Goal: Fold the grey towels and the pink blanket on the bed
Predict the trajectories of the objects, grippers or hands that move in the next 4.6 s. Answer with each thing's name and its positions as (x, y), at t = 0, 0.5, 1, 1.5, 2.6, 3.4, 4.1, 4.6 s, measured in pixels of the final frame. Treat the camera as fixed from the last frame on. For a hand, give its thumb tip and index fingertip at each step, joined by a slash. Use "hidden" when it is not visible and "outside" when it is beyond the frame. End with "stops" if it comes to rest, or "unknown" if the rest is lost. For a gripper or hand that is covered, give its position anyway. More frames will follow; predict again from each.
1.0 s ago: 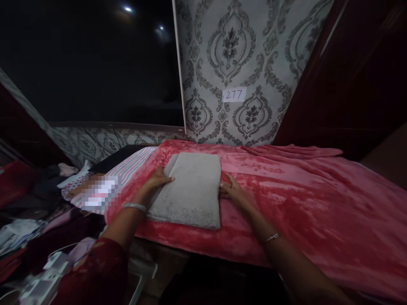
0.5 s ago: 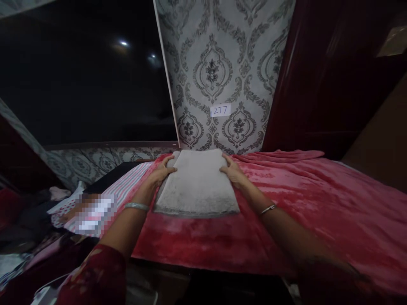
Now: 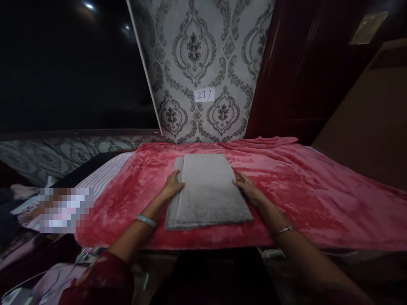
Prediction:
left hand: (185, 184)/(180, 171) (189, 197)/(183, 182) (185, 199)/(185, 182) (184, 203)/(185, 186) (203, 231)/(208, 206) (207, 220)/(212, 201) (232, 226)/(243, 214) (219, 221)/(223, 203)
right hand: (231, 181)/(232, 169) (233, 197)/(235, 179) (234, 198)/(236, 179) (223, 197)/(219, 178) (191, 175)/(184, 167) (207, 169)/(201, 162) (208, 160)/(205, 156) (199, 172)/(192, 165)

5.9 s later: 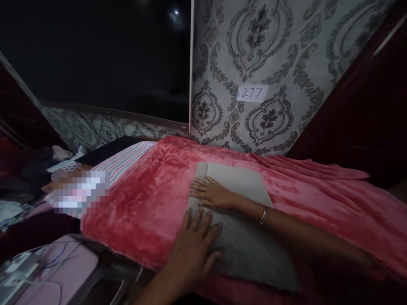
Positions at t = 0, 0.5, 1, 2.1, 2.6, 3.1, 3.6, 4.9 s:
left hand: (216, 257)/(224, 228) (212, 263)/(221, 230) (211, 248)/(220, 226) (214, 244)/(219, 223) (214, 243)/(217, 223) (251, 222)/(262, 213) (241, 178)/(244, 171) (254, 181)/(258, 174)
right hand: (197, 204)/(187, 193) (195, 167)/(192, 161) (218, 175)/(216, 162) (242, 235)/(237, 210) (283, 270)/(270, 244) (223, 259)/(209, 234) (227, 261)/(211, 233) (245, 267)/(227, 238)

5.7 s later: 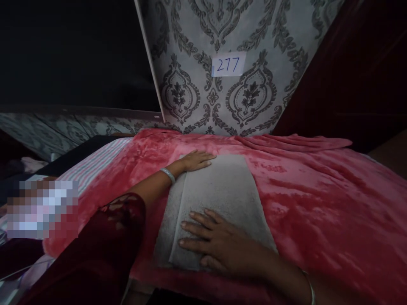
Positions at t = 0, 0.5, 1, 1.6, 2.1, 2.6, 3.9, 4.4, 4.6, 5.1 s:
left hand: (210, 164)/(215, 157) (209, 189)/(218, 179) (206, 185)/(212, 170) (191, 171)/(187, 160) (190, 165)/(186, 167) unknown
right hand: (200, 269)/(179, 246) (190, 275)/(174, 244) unknown

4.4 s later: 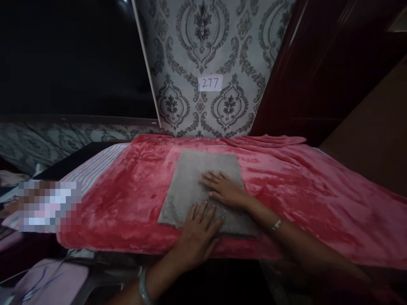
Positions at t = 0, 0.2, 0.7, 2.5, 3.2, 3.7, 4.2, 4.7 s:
folded grey towel: (208, 188) (208, 188) (207, 187) (186, 210) (166, 235) (188, 201) (215, 192) (212, 189)
left hand: (216, 237)/(224, 219) (216, 236)/(224, 220) (213, 237)/(222, 226) (154, 222)/(151, 205) (125, 243)/(126, 229) (151, 162)/(153, 158) unknown
right hand: (208, 195)/(200, 182) (205, 198)/(197, 184) (210, 210)/(199, 201) (245, 186)/(241, 190) (192, 180)/(194, 179) (239, 189)/(234, 186) (235, 223)/(232, 216) (277, 220)/(268, 217)

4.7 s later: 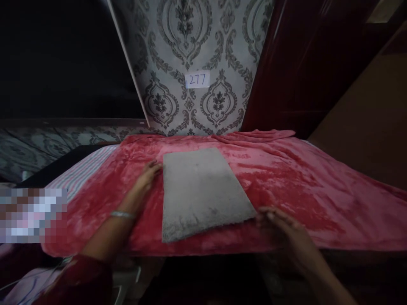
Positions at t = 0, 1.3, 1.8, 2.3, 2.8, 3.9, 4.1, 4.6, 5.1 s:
folded grey towel: (200, 188) (197, 196) (196, 196) (196, 198) (197, 198) (197, 201) (198, 200) (197, 201) (194, 196)
right hand: (262, 215)/(255, 212) (237, 215)/(230, 197) (197, 213)/(183, 204) (199, 164)/(197, 158) (186, 176)/(179, 167) (167, 189)/(158, 184) (165, 208)/(154, 205) (167, 167)/(165, 161) (183, 202)/(174, 190)

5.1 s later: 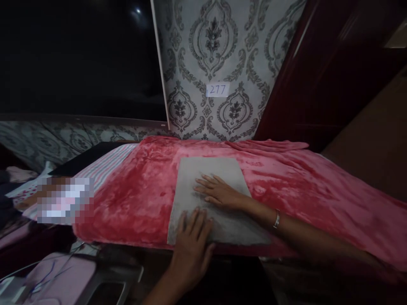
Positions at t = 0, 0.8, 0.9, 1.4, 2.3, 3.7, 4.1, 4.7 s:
left hand: (208, 240)/(215, 221) (251, 254)/(259, 231) (250, 253)/(259, 230) (248, 253)/(256, 231) (229, 249)/(237, 232) (183, 180)/(187, 178) unknown
right hand: (202, 199)/(192, 188) (219, 164)/(216, 160) (220, 162)/(218, 159) (222, 181)/(215, 170) (212, 162)/(210, 158) (243, 189)/(236, 188) (243, 193)/(237, 192) (241, 190)/(234, 189)

